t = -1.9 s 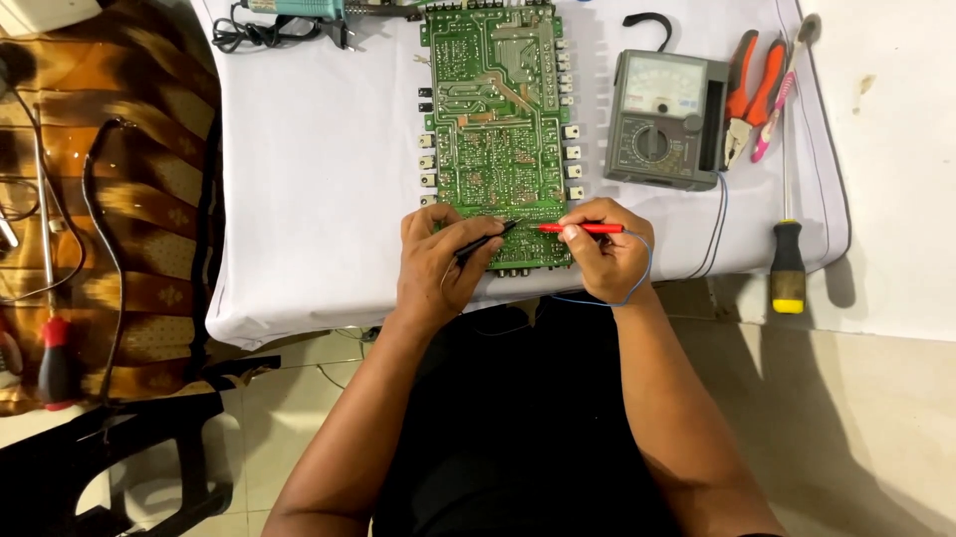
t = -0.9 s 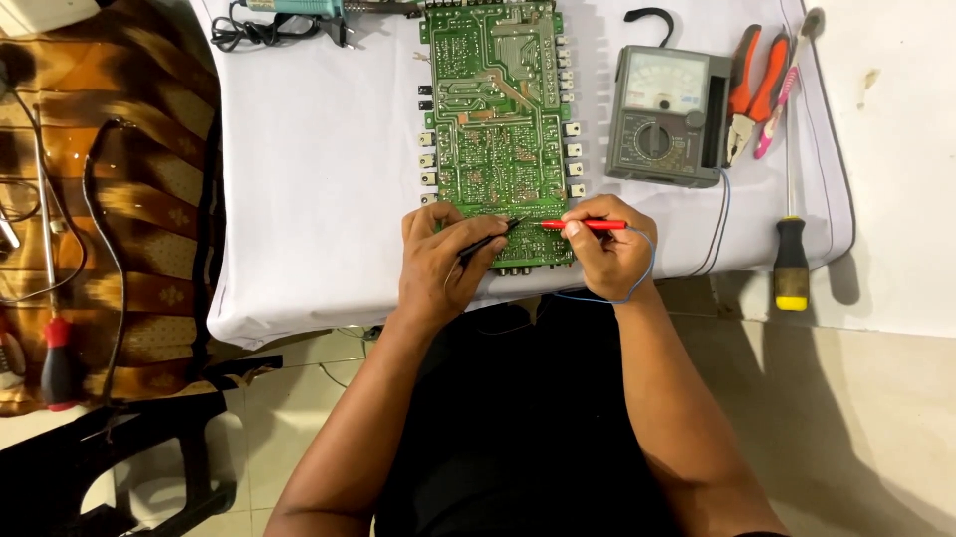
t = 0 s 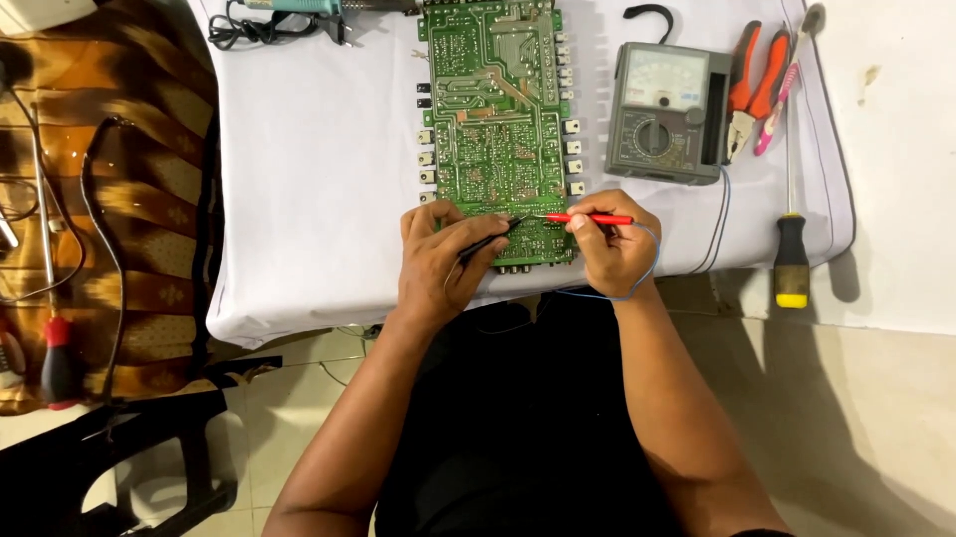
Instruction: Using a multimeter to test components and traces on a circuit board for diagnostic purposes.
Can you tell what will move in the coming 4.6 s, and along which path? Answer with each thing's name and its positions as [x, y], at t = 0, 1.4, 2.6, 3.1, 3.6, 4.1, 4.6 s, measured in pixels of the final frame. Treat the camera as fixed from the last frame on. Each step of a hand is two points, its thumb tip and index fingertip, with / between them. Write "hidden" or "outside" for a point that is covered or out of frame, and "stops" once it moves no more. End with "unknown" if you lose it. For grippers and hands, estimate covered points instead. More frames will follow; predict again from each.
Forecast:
red multimeter probe: [590, 218] [581, 219] [582, 219] [602, 201] [601, 212] [594, 216] [590, 215]
right hand: [577, 211]/[576, 215] [569, 213]/[567, 217] [568, 212]/[565, 216] [590, 197]/[586, 191] [585, 207]/[582, 207] [578, 211]/[576, 212] [572, 212]/[570, 212]

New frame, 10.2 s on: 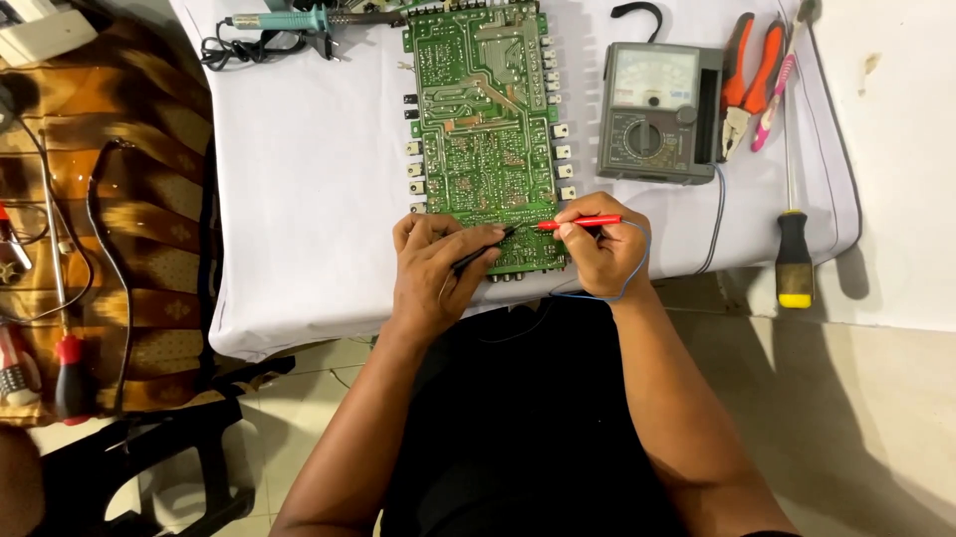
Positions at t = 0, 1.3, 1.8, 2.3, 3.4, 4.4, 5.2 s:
red multimeter probe: [580, 222] [581, 220] [581, 220] [604, 204] [600, 202] [618, 202] [618, 201]
black multimeter probe: [482, 248] [487, 253] [486, 251] [450, 239] [421, 229] [400, 230] [402, 235]
left hand: [497, 247]/[500, 234] [501, 253]/[505, 240] [501, 251]/[504, 239] [465, 234]/[465, 223] [435, 225]/[429, 216] [406, 223]/[409, 217] [418, 220]/[406, 222]
right hand: [561, 219]/[561, 222] [564, 215]/[562, 220] [564, 216]/[563, 219] [590, 198]/[588, 200] [588, 196]/[586, 197] [605, 195]/[603, 197] [607, 195]/[602, 196]

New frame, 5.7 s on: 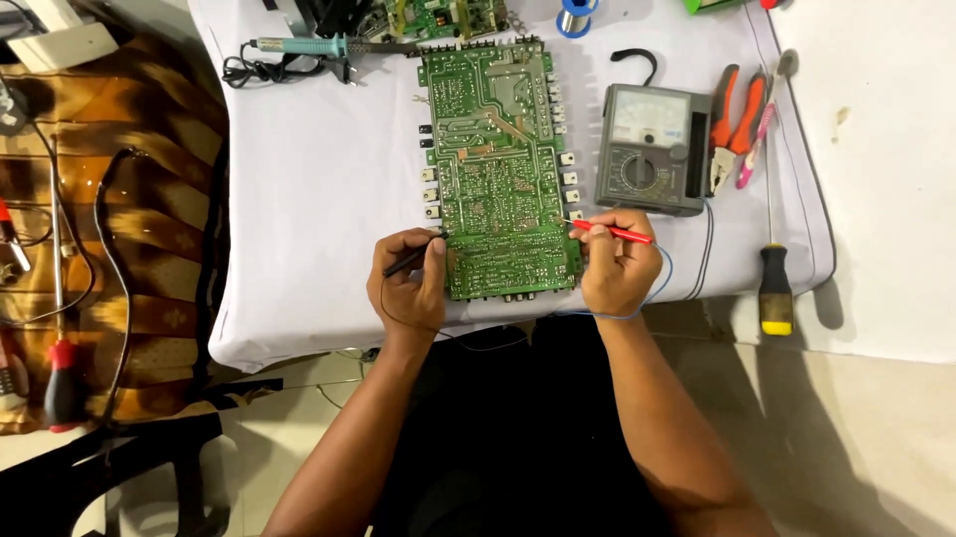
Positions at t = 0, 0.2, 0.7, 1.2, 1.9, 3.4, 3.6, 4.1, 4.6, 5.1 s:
black multimeter probe: [414, 255] [409, 256] [406, 252] [410, 249] [412, 249] [473, 276] [512, 262] [517, 245] stops
left hand: [441, 240]/[424, 244] [427, 238]/[413, 242] [428, 237]/[416, 240] [436, 236]/[425, 242] [430, 236]/[421, 241] [500, 264]/[493, 257] [536, 252]/[532, 244] [541, 238]/[534, 232] stops

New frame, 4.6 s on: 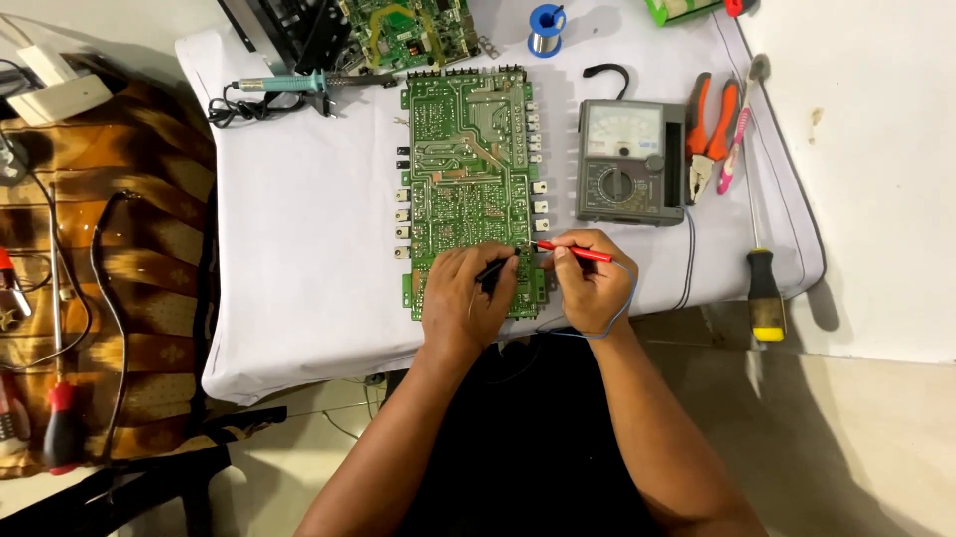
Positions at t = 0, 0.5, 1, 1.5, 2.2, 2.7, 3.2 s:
red multimeter probe: [575, 251] [573, 246] [578, 252] [575, 250] [589, 243] [596, 240] [600, 234]
black multimeter probe: [496, 265] [495, 261] [497, 260] [497, 261] [358, 277] [363, 287] [368, 279]
left hand: [516, 259]/[509, 254] [518, 255]/[511, 250] [522, 257]/[512, 251] [519, 258]/[511, 251] [374, 269]/[373, 266] [381, 274]/[379, 276] [386, 267]/[380, 261]
right hand: [564, 242]/[557, 246] [559, 240]/[553, 242] [564, 245]/[557, 245] [562, 247]/[556, 247] [575, 240]/[569, 238] [583, 237]/[577, 232] [589, 223]/[587, 219]

